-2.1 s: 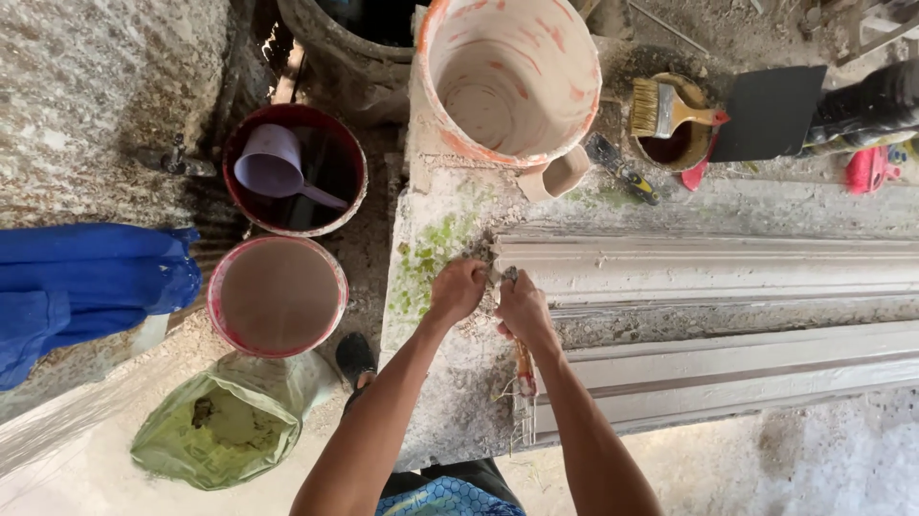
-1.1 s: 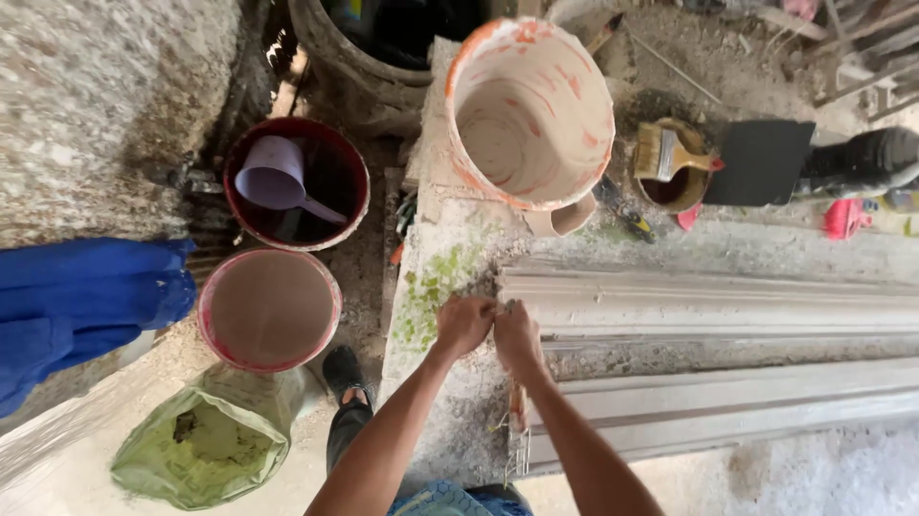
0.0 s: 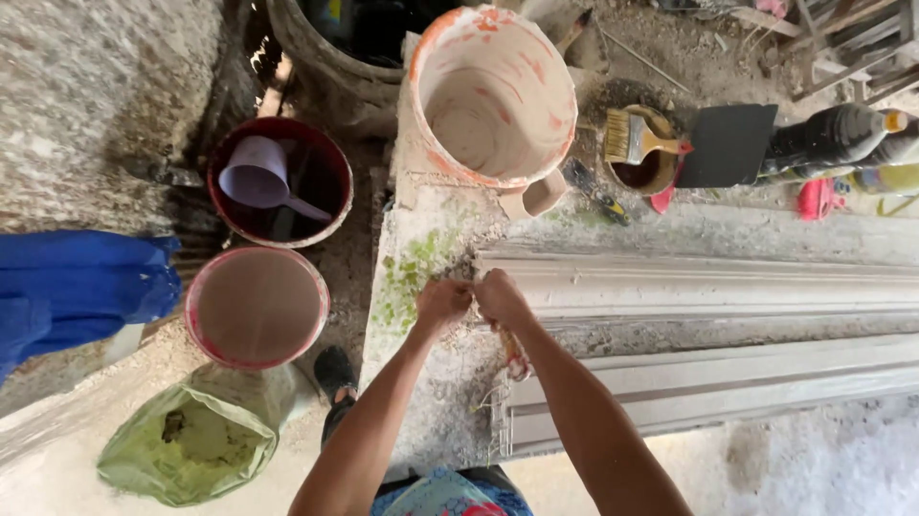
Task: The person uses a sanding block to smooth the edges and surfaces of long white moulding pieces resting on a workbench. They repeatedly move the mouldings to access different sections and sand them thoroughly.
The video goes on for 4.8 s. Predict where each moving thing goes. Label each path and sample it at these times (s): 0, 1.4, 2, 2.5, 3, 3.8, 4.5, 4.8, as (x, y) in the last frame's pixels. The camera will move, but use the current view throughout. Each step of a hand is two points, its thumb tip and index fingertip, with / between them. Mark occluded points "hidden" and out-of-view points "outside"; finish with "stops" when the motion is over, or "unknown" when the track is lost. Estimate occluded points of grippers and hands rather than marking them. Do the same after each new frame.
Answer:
red-handled metal scraper tool: (505, 333) (490, 356) (507, 344) (503, 352) (476, 362) (480, 364) (491, 349) (496, 348)
left hand: (468, 290)/(477, 291) (474, 291)/(477, 292) (481, 292)/(480, 293) (470, 292)/(476, 289) (472, 295)/(472, 295) (469, 294)/(470, 294) (472, 292)/(469, 294) (466, 284)/(459, 299)
right hand: (479, 296)/(483, 308) (482, 299)/(491, 302) (482, 301)/(484, 304) (494, 295)/(494, 302) (478, 303)/(481, 312) (484, 315)/(486, 319) (484, 297)/(489, 309) (500, 295)/(495, 305)

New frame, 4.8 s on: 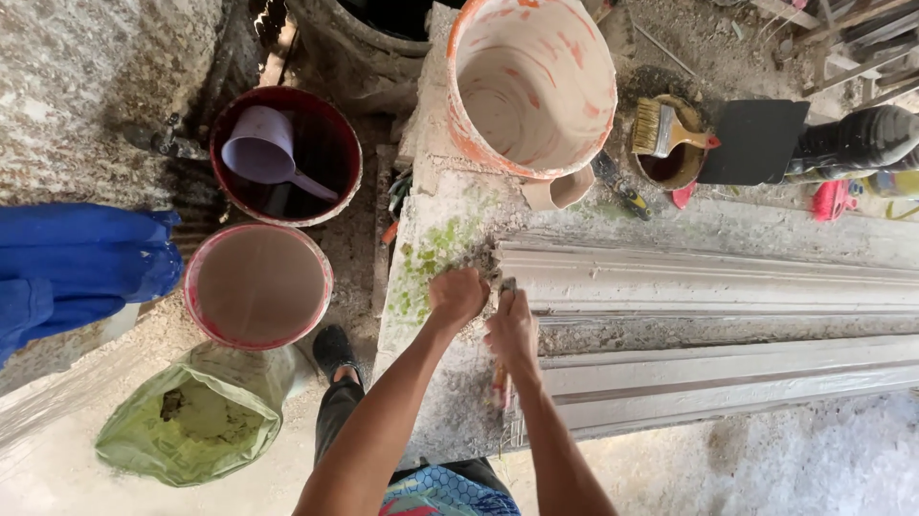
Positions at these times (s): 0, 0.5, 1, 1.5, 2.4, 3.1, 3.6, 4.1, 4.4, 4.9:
red-handled metal scraper tool: (503, 347) (523, 323) (522, 340) (518, 340) (505, 331) (505, 362) (504, 333) (490, 325) (494, 315) (481, 319)
left hand: (475, 277)/(466, 291) (484, 273)/(473, 297) (481, 285)/(466, 293) (484, 284)/(468, 292) (506, 281)/(498, 267) (508, 259)/(498, 264) (483, 260)/(475, 281) (479, 267)/(487, 255) (475, 260)/(486, 247) (476, 261)/(480, 254)
right hand: (512, 293)/(505, 303) (498, 280)/(504, 285) (499, 291)/(509, 284) (517, 292)/(513, 299) (491, 295)/(502, 295) (487, 311)/(500, 303) (513, 287)/(503, 298) (495, 279)/(488, 288) (490, 275)/(482, 284) (489, 273)/(488, 286)

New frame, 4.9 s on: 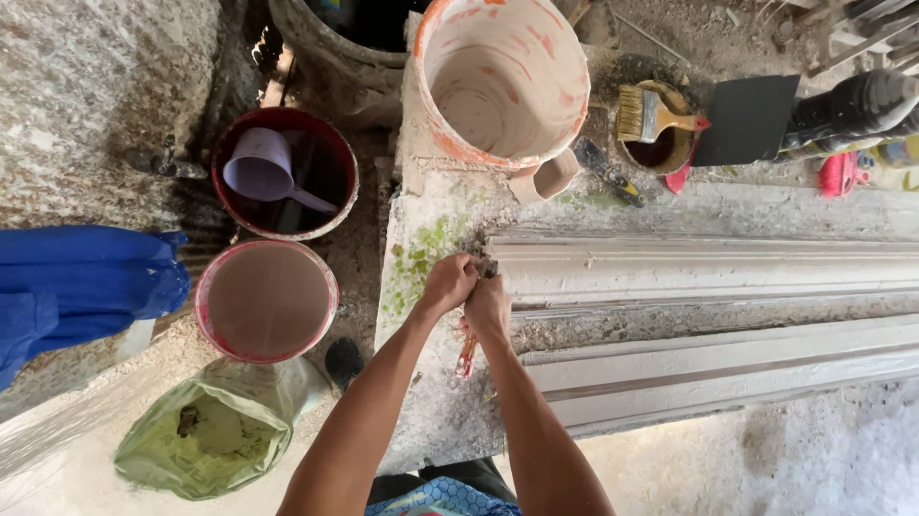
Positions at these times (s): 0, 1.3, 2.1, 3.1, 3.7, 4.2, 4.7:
red-handled metal scraper tool: (475, 322) (486, 326) (539, 314) (479, 402) (454, 391) (458, 464) (498, 462)
left hand: (471, 266)/(475, 260) (474, 292)/(485, 295) (479, 298)/(487, 295) (486, 251)/(485, 257) (483, 243)/(488, 224) (476, 298)/(473, 289) (457, 364)/(469, 332)
right hand: (482, 276)/(482, 290) (477, 284)/(472, 305) (530, 259)/(522, 288) (461, 370)/(469, 343) (439, 366)/(445, 335) (443, 452)/(450, 419) (484, 460)/(491, 429)

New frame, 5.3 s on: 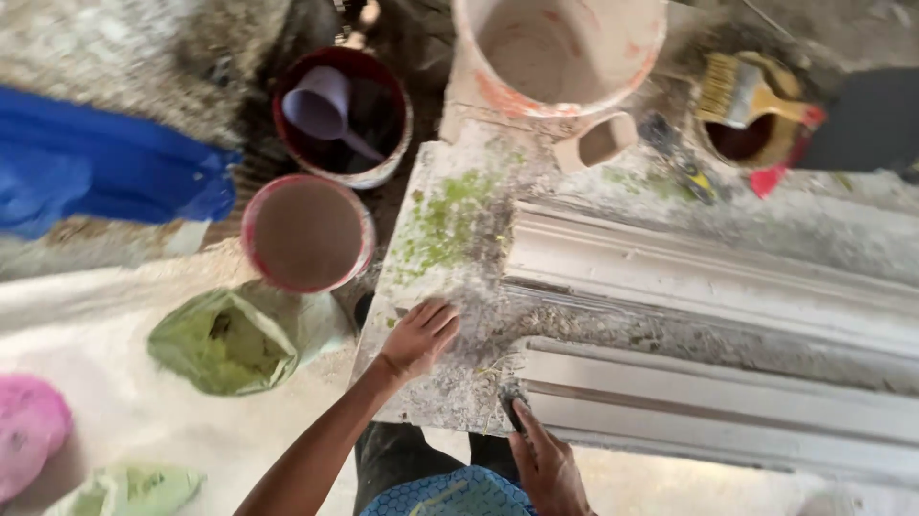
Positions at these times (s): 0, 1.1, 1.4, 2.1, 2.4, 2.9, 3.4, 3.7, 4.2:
red-handled metal scraper tool: (534, 441) (463, 383) (374, 357) (355, 337) (359, 335) (431, 454) (429, 325) (536, 327) (394, 297)
left hand: (449, 337)/(457, 320) (326, 319)/(351, 317) (298, 326)/(335, 324) (308, 330)/(340, 330) (328, 339)/(354, 343) (241, 423)/(232, 418) (302, 310)/(285, 287) (334, 285)/(327, 258) (372, 260)/(372, 234)
right hand: (515, 436)/(521, 403) (430, 383)/(411, 369) (351, 357)/(341, 345) (328, 323)/(322, 300) (337, 322)/(355, 333) (450, 388)/(437, 397) (474, 305)/(469, 300) (564, 312)/(543, 310) (439, 290)/(423, 282)

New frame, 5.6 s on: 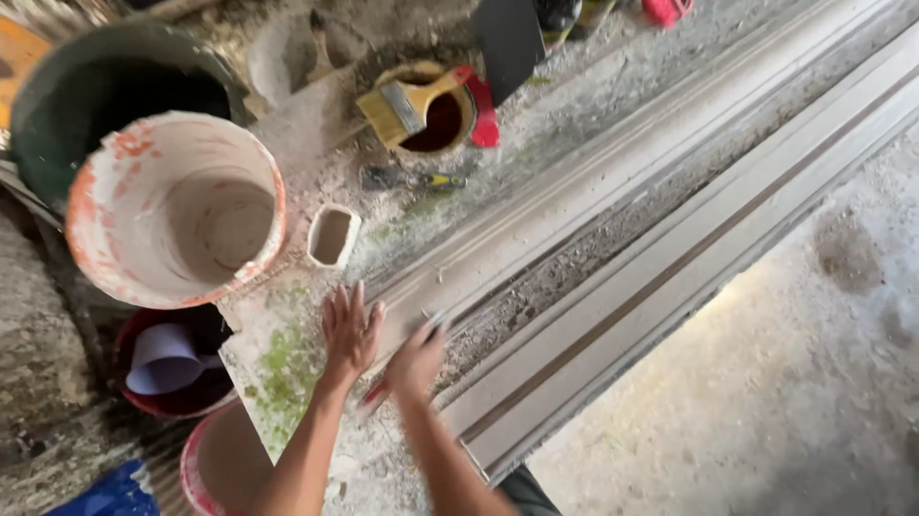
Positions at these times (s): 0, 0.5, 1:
red-handled metal scraper tool: (402, 364) (501, 303) (497, 336)
left hand: (378, 312)/(357, 287) (415, 327)/(390, 295) (421, 337)/(396, 305)
right hand: (428, 323)/(437, 318) (523, 265)/(511, 279) (530, 291)/(523, 290)

